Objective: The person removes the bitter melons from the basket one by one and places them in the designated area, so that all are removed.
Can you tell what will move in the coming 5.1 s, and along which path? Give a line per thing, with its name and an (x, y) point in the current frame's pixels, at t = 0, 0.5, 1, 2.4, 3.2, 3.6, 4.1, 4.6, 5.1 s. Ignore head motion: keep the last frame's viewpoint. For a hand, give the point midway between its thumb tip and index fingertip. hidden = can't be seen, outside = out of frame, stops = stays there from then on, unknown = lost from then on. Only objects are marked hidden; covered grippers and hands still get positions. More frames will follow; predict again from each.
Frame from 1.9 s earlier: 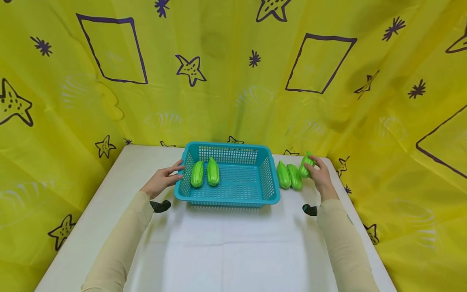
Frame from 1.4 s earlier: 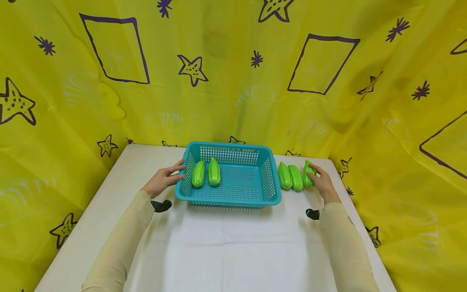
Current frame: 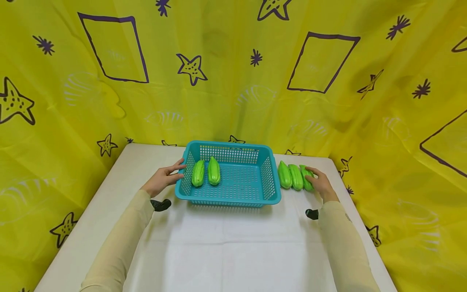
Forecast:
right hand: (310, 172) (317, 164) (316, 148) (248, 142) (227, 150) (222, 156) (219, 161) (215, 165) (214, 168)

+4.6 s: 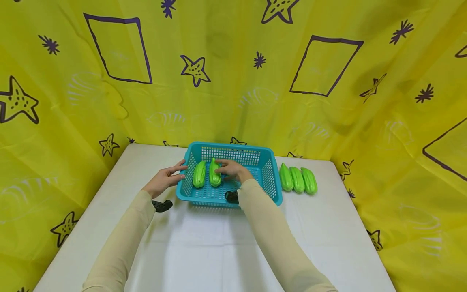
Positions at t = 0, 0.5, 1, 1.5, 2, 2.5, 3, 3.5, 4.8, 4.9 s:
green bitter melon: (215, 174) (215, 174) (219, 173) (222, 173) (223, 174) (224, 173) (228, 172) (228, 170) (248, 161) (251, 161)
right hand: (217, 166) (215, 169) (218, 170) (221, 170) (222, 170) (223, 169) (227, 169) (226, 167) (252, 154) (255, 155)

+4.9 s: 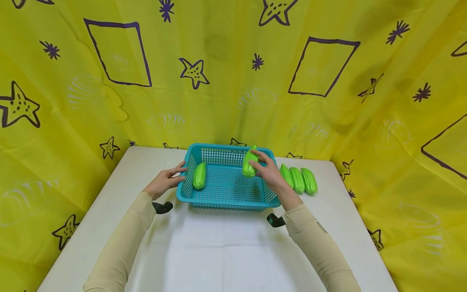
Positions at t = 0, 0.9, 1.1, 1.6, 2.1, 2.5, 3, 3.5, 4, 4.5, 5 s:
green bitter melon: (250, 162) (279, 182) (285, 184) (292, 191) (294, 196) (294, 203) (292, 208) (290, 208) (290, 207) stops
right hand: (254, 156) (286, 176) (292, 178) (299, 185) (299, 190) (297, 197) (295, 203) (294, 202) (296, 201) (297, 199) (307, 184)

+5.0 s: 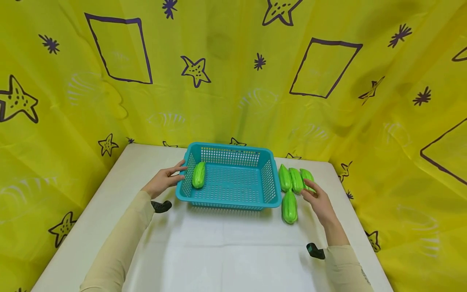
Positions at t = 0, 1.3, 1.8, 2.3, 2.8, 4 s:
right hand: (307, 184) (259, 143) (231, 145) (215, 150) (208, 153) (199, 170)

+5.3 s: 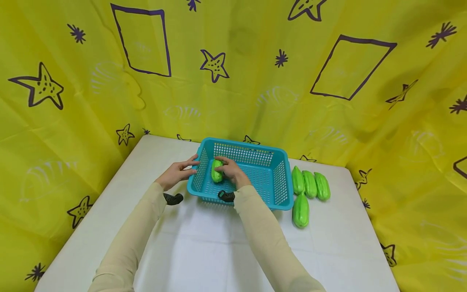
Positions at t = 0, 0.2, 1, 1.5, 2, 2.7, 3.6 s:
green bitter melon: (217, 170) (217, 169) (239, 154) (271, 164) (301, 185) (329, 208) (322, 217)
right hand: (218, 163) (217, 161) (241, 145) (274, 155) (303, 177) (331, 201) (323, 209)

